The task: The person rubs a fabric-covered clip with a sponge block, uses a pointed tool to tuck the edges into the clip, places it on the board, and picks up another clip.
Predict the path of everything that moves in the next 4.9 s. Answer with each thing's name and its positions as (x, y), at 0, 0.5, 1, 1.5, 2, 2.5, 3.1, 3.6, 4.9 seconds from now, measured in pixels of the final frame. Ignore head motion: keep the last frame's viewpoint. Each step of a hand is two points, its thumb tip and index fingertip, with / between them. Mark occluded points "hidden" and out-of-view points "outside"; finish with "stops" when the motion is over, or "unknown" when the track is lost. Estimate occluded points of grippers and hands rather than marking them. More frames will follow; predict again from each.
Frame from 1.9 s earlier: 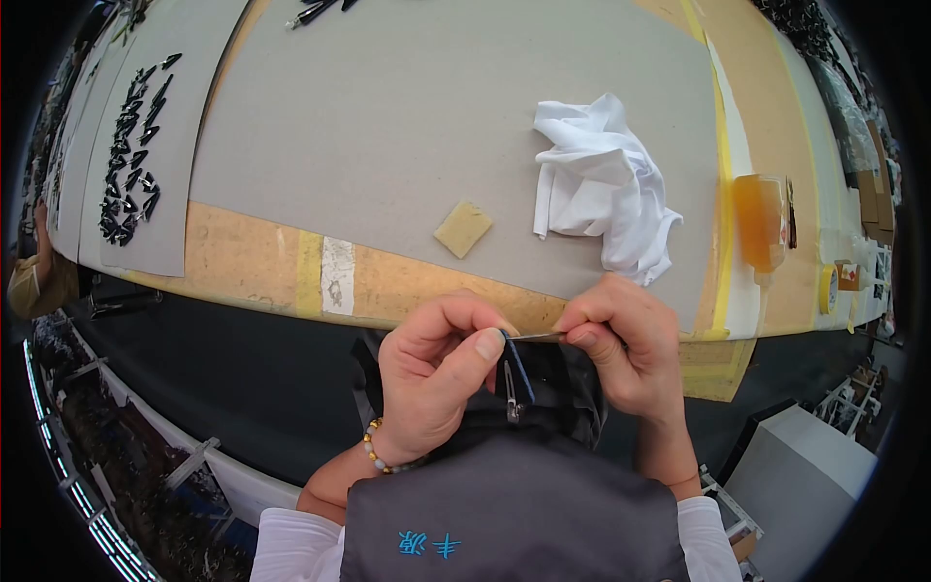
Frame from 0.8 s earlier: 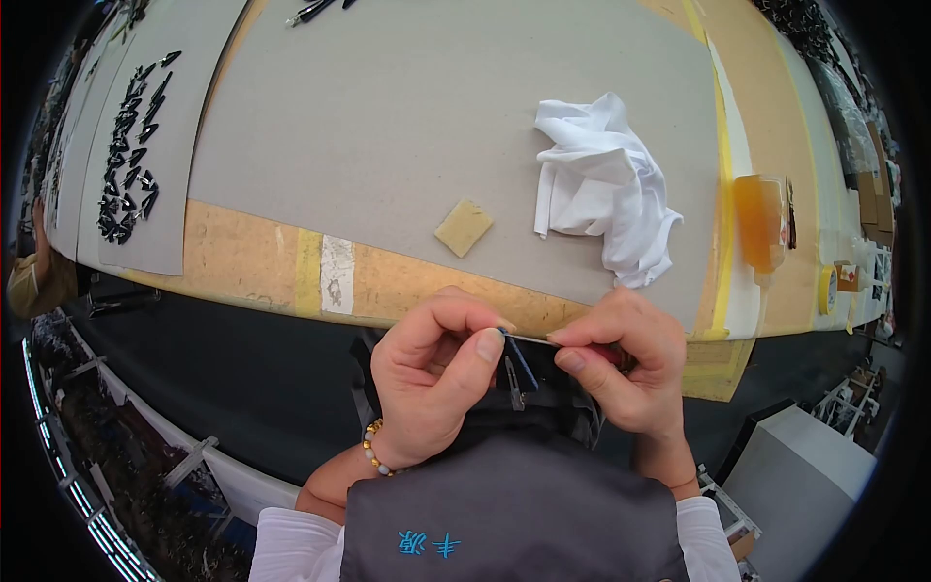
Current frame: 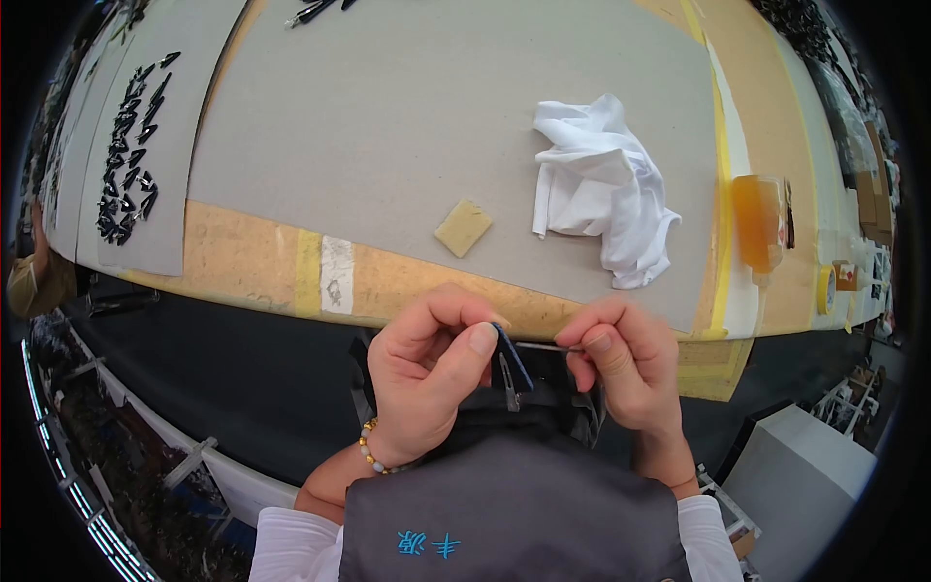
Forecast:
pointed tool with pink handle: (579, 349) (599, 354) (585, 357) (579, 363) (582, 361) (574, 369) (577, 361) (581, 352) (569, 344)
right hand: (584, 333)/(568, 342) (567, 352)/(575, 336) (560, 357)/(553, 337) (558, 365)/(549, 345) (558, 363)/(553, 343) (554, 367)/(541, 347) (554, 363)/(545, 345) (555, 353)/(549, 332) (561, 349)/(551, 325)

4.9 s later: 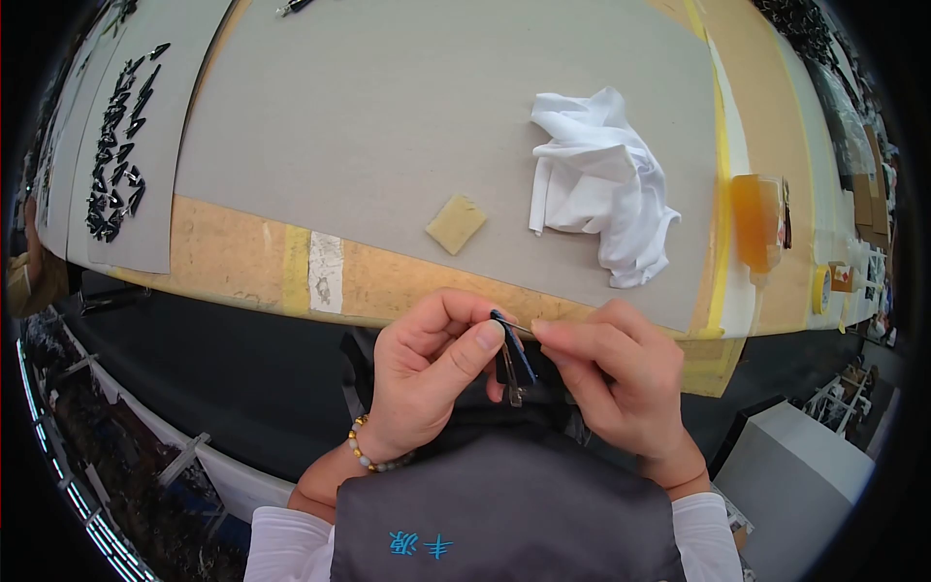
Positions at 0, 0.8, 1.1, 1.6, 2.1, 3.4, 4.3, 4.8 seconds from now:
dark blue fabric-covered clip: (514, 354) (509, 354) (510, 355) (467, 373) (456, 375) (451, 380) (447, 385) (441, 389)
pointed tool with pink handle: (567, 346) (568, 350) (579, 291) (575, 278) (570, 265) stops
tan sponge block: (455, 223) (455, 223) (455, 223) (445, 227) (455, 344) (471, 364) (486, 335) (456, 358)
left hand: (486, 335)/(499, 318) (483, 336)/(497, 319) (480, 337)/(495, 320) (450, 347)/(466, 338) (445, 341)/(460, 335) (443, 337)/(456, 337) (442, 349)/(456, 347) (433, 352)/(447, 345)
right hand: (558, 350)/(549, 326) (551, 355)/(541, 334) (569, 295)/(571, 278) (486, 228)/(468, 199) (478, 353)/(472, 328) (491, 359)/(488, 347) (488, 339)/(492, 319) (476, 348)/(485, 337)

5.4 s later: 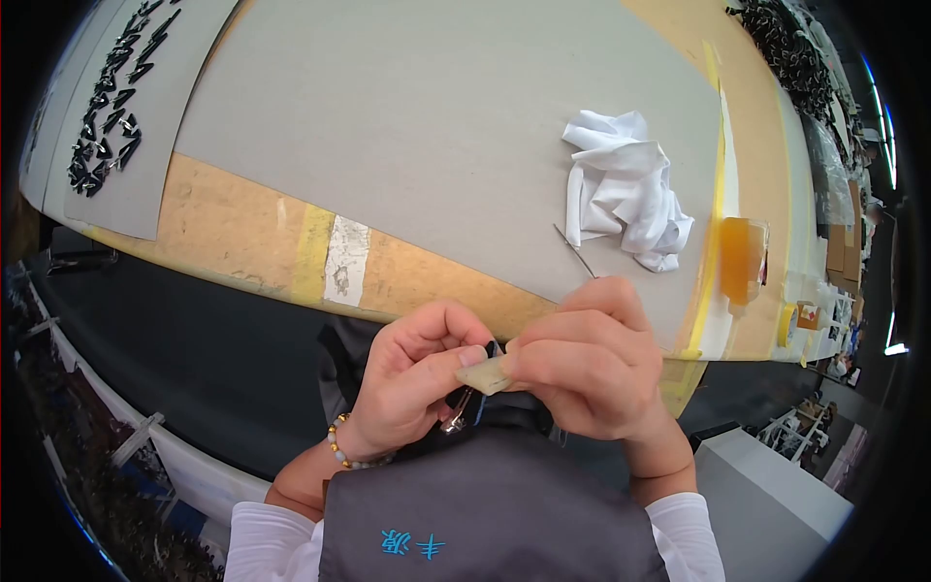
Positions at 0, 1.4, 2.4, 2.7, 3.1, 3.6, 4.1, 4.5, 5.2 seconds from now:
dark blue fabric-covered clip: (474, 396) (479, 389) (461, 362) (462, 365) (465, 367) (462, 362) (457, 365) (455, 359) (456, 371)
tan sponge block: (489, 375) (497, 366) (498, 377) (492, 380) (511, 373) (473, 365) (500, 354) (471, 362) (492, 353)
left hand: (473, 349)/(484, 347) (473, 349)/(483, 346) (445, 343)/(455, 331) (446, 351)/(463, 337) (444, 347)/(466, 329) stops
right hand: (520, 365)/(526, 351) (521, 365)/(529, 352) (500, 388)/(523, 364) (495, 391)/(518, 361) (508, 383)/(534, 360) (476, 378)/(494, 370) (504, 370)/(524, 345) (478, 376)/(496, 371) (495, 368)/(517, 347)

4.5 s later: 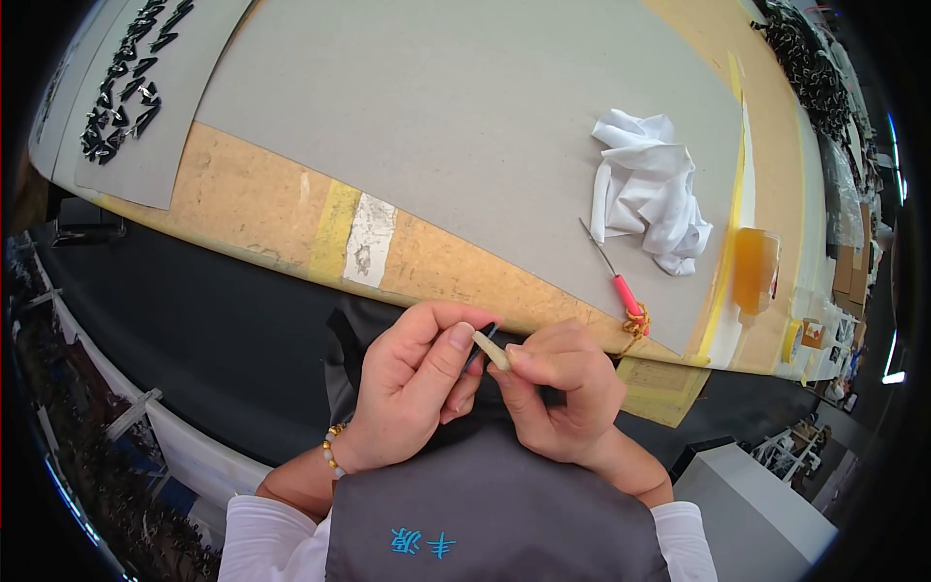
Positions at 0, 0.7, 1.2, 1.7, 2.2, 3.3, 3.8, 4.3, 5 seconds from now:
tan sponge block: (493, 351) (515, 343) (509, 342) (516, 352) (503, 355) (512, 344) (526, 339) (488, 370) (518, 344)
right hand: (499, 366)/(520, 360) (517, 358)/(540, 338) (510, 358)/(540, 342) (509, 366)/(536, 354) (512, 362)/(530, 357) (530, 349)/(530, 339) (538, 346)/(543, 337) (510, 366)/(518, 359) (526, 354)/(532, 344)

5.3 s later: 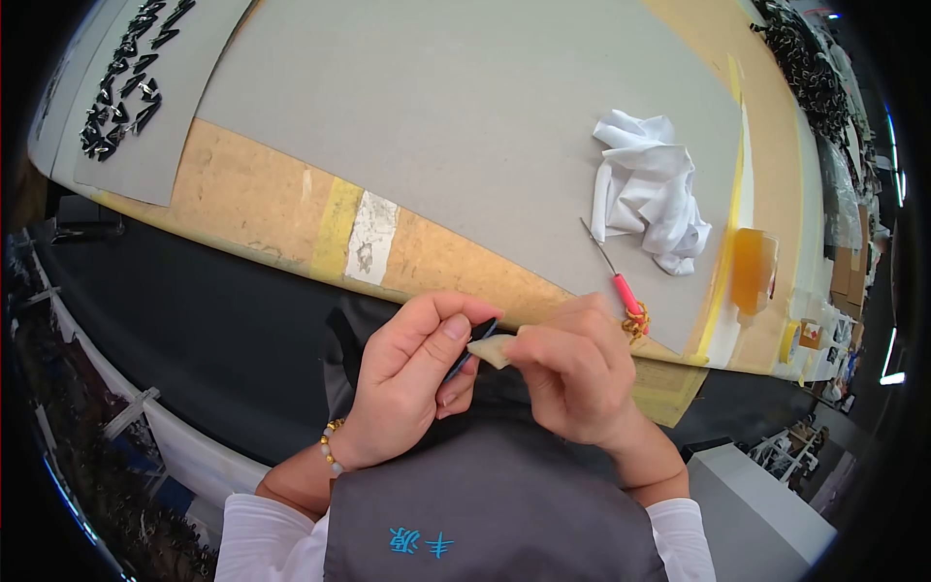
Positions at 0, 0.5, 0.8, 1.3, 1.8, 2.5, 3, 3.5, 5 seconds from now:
dark blue fabric-covered clip: (470, 348) (474, 346) (467, 351) (474, 345) (473, 347) (463, 349) (468, 343) (481, 398) (500, 412)
tan sponge block: (495, 349) (546, 316) (508, 329) (537, 318) (524, 329) (519, 306) (485, 261) stops
left hand: (456, 322)/(494, 312) (461, 321)/(495, 309) (460, 322)/(494, 308) (461, 321)/(495, 308) (463, 321)/(497, 307) (449, 321)/(487, 305) (446, 334)/(436, 262) (470, 386)/(472, 365) (491, 417)/(463, 428)
right hand: (515, 352)/(514, 345) (543, 327)/(553, 320) (522, 333)/(528, 329) (546, 322)/(556, 312) (535, 326)/(546, 319) (526, 316)/(542, 293) (518, 286)/(535, 268) (498, 367)/(517, 370) (518, 396)/(499, 384)

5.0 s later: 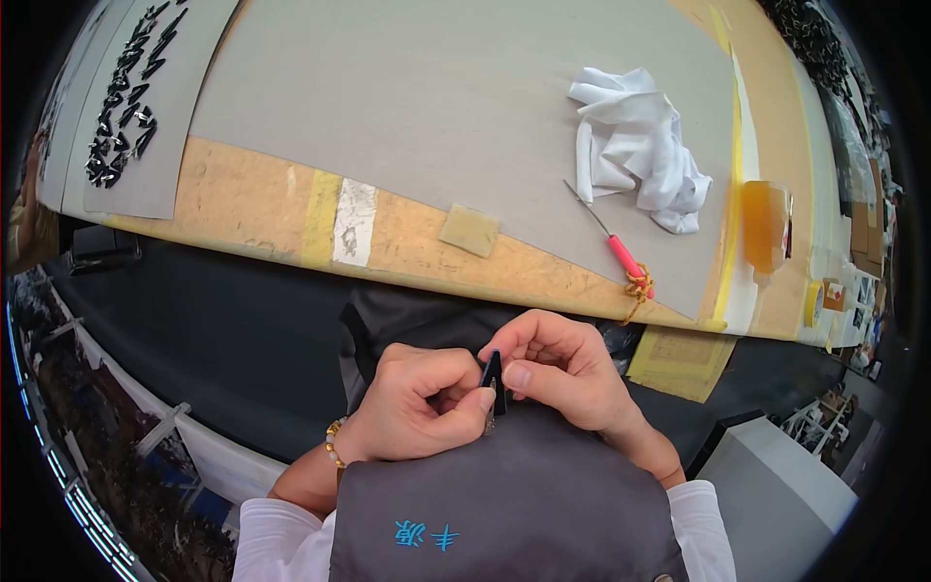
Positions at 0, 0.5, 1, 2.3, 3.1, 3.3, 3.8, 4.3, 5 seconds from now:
dark blue fabric-covered clip: (493, 387) (487, 373) (456, 370) (426, 312) stops
tan sponge block: (470, 230) (470, 230) (470, 230) (473, 289) (473, 295) (467, 283) (468, 286) (483, 283) (482, 282)
left hand: (487, 394)/(458, 406) (493, 391)/(482, 379) (471, 373)/(469, 361) (449, 301)/(438, 287) stops
right hand: (510, 368)/(490, 357) (514, 366)/(502, 350) (495, 370)/(493, 352) (459, 282)/(479, 266) (465, 283)/(484, 271) (461, 271)/(481, 263) (462, 274)/(482, 265) (471, 272)/(492, 265) (470, 266)/(489, 261)

